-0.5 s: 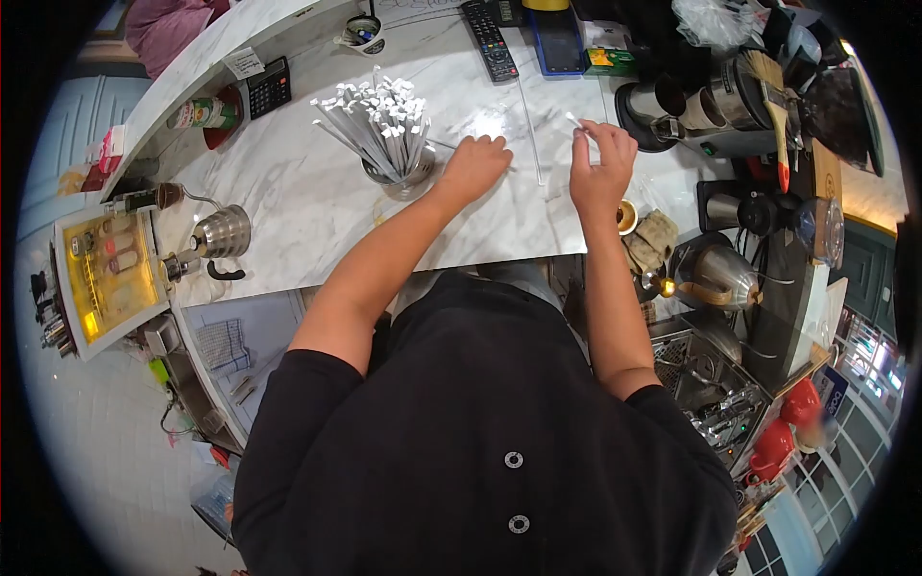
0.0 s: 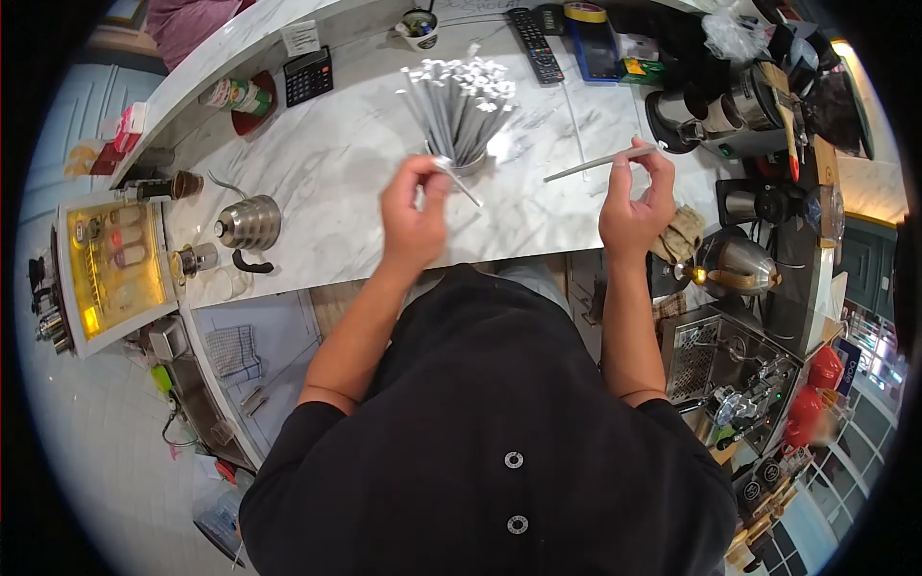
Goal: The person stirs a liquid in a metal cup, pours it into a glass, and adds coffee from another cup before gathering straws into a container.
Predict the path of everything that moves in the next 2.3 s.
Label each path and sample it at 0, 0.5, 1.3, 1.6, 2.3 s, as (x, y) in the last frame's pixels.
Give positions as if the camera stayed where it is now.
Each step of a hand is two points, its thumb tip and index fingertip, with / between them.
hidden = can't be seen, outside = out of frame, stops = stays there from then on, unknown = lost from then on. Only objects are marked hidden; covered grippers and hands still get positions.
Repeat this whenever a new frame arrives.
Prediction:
paper-wrapped straw: (458, 181) (381, 125) hidden hidden hidden
paper-wrapped straw: (601, 161) (483, 129) hidden hidden hidden
paper-wrapped straw: (573, 122) (573, 122) (573, 122) (575, 130) (585, 164)
left hand: (442, 174)/(441, 171) (368, 109)/(369, 98) (407, 147)/(375, 124) (423, 182)/(398, 162) (402, 188)/(388, 171)
right hand: (619, 160)/(631, 153) (500, 126)/(513, 110) (539, 153)/(559, 144) (578, 172)/(590, 166) (633, 184)/(636, 161)

